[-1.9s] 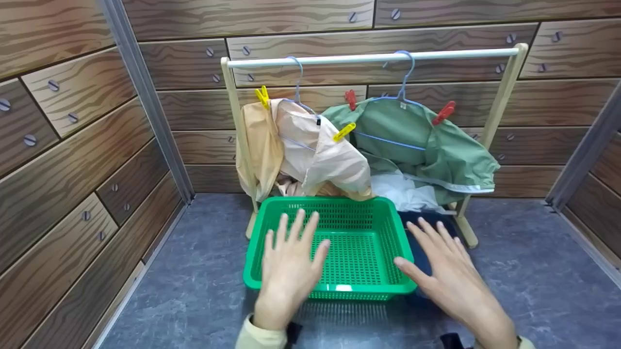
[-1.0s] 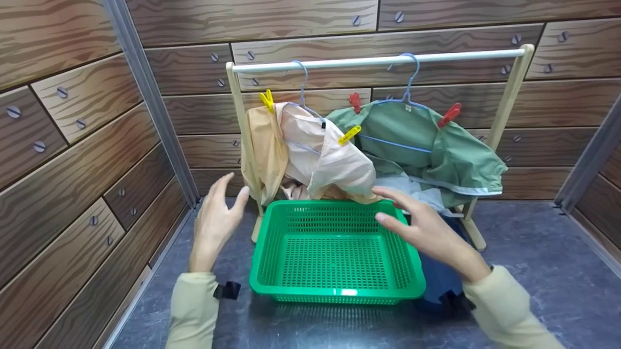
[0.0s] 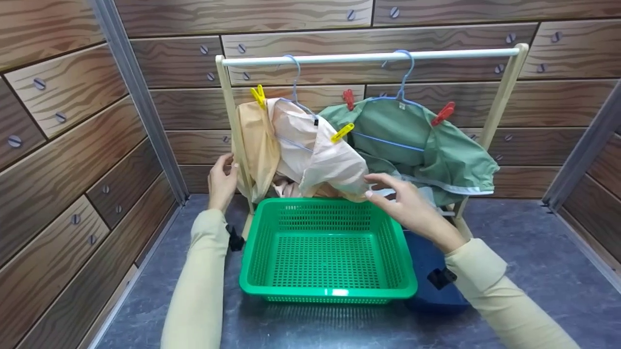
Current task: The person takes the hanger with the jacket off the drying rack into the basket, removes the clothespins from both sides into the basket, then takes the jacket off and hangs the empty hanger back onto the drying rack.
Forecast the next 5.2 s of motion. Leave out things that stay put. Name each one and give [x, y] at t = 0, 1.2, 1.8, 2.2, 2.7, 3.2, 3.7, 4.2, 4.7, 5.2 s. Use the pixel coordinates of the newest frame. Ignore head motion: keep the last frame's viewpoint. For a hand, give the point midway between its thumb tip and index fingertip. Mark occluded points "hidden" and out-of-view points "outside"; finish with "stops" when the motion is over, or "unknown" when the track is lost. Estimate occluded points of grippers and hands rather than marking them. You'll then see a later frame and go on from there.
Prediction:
pastel peach and blue jacket: [300, 155] [300, 155] [301, 154] [304, 155] [316, 147] [328, 138] [344, 141] [351, 152] [353, 157] [346, 166]
blue wire hanger: [295, 100] [295, 100] [296, 100] [298, 100] [309, 87] [325, 69] [346, 74] [360, 90] [354, 99] [340, 116]
yellow clothespin: [343, 133] [343, 133] [345, 130] [350, 124] [367, 107] [389, 90] [416, 94] [430, 109] [423, 115] [410, 131]
yellow clothespin: [258, 95] [258, 95] [259, 95] [258, 100] [269, 91] [280, 75] [292, 82] [302, 100] [298, 108] [285, 128]
left hand: [248, 164] [251, 160] [250, 161] [250, 161] [251, 163] [252, 163] [252, 162] [251, 163] [283, 125] [281, 151]
right hand: [373, 190] [357, 158] [353, 151] [359, 144] [377, 127] [399, 111] [424, 116] [436, 130] [431, 135] [421, 152]

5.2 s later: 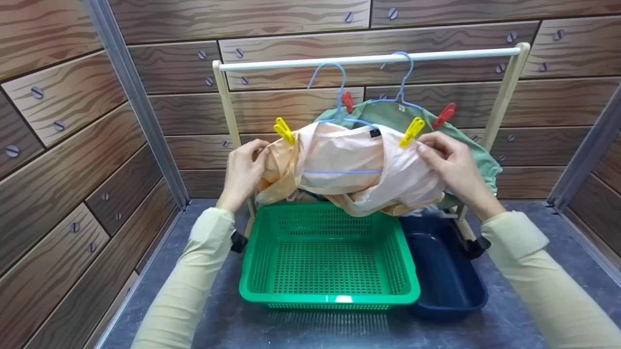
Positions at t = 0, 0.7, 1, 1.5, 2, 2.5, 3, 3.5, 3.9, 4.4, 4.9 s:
pastel peach and blue jacket: [347, 169] [339, 190] [337, 204] [335, 217] [330, 220] stops
blue wire hanger: [340, 118] [329, 146] [331, 163] [327, 187] [323, 194] [319, 194] [323, 199] [324, 200] stops
yellow clothespin: [411, 132] [406, 162] [407, 183] [403, 204] [401, 209] [396, 209] [400, 217] [401, 218] [418, 219] [454, 233] [446, 258]
yellow clothespin: [284, 131] [269, 157] [271, 172] [267, 197] [265, 207] [262, 208] [264, 210] [264, 209] [266, 209] stops
left hand: [281, 154] [264, 179] [264, 192] [262, 216] [263, 223] stops
right hand: [423, 152] [417, 182] [418, 202] [416, 221] [416, 222] [411, 220] [408, 217] [415, 219] [432, 218] [462, 234] [450, 257]

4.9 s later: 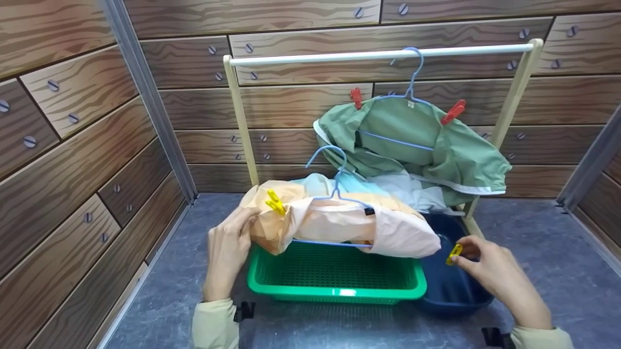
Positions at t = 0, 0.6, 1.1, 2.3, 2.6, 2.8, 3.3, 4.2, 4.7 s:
pastel peach and blue jacket: [338, 216] [338, 218] [335, 216] [363, 212] [367, 212] [368, 212] [371, 213] [335, 218] [335, 218]
yellow clothespin: [454, 254] [437, 264] stops
yellow clothespin: [277, 203] [277, 203] [278, 202] [278, 200] [281, 199] [281, 200] [292, 199] [442, 229] [468, 232]
right hand: [457, 254] [450, 239] [365, 238] [282, 203] [287, 206] [290, 207] [300, 205] [451, 231] [475, 229]

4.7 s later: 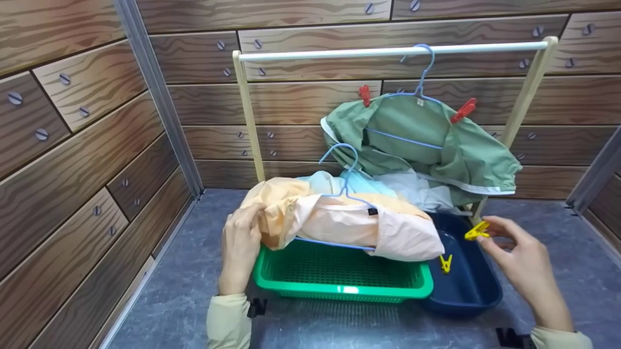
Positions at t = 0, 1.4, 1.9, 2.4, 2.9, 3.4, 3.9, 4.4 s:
blue wire hanger: [345, 193] [348, 191] [355, 193] [344, 184] [337, 181] [339, 180] [342, 180] [343, 176]
yellow clothespin: [476, 232] [455, 265] stops
right hand: [483, 229] [391, 224] [399, 221] [426, 215] [432, 215] [442, 213] [453, 213] [453, 215]

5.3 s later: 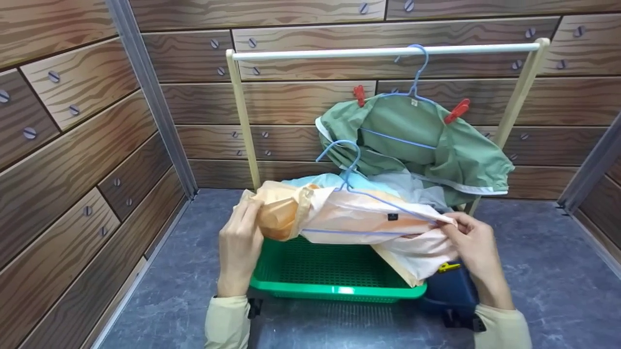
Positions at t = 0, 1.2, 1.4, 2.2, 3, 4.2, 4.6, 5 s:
blue wire hanger: [345, 187] [324, 171] [320, 168] [331, 172] [344, 183] [360, 176] [361, 181] [369, 185]
left hand: [269, 213] [269, 210] [270, 210] [275, 212] [280, 214] [303, 219] [296, 220] [294, 220]
right hand: [443, 223] [426, 222] [411, 232] [379, 266] [446, 208] [445, 225] [448, 224] [458, 224]

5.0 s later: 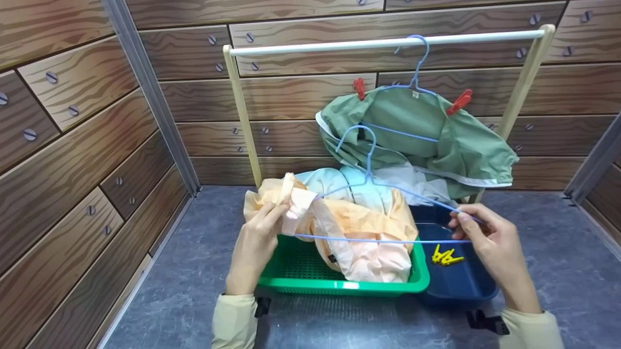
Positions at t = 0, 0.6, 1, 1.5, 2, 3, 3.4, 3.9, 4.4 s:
blue wire hanger: [370, 179] [388, 170] [399, 159] [384, 164] [381, 165] [377, 160] [377, 162] [374, 163] [369, 165]
left hand: [295, 216] [281, 217] [293, 231] [327, 260] [326, 267] [256, 165] [258, 149] stops
right hand: [461, 218] [478, 214] [482, 213] [469, 214] [465, 212] [460, 211] [460, 212] [457, 213] [453, 214]

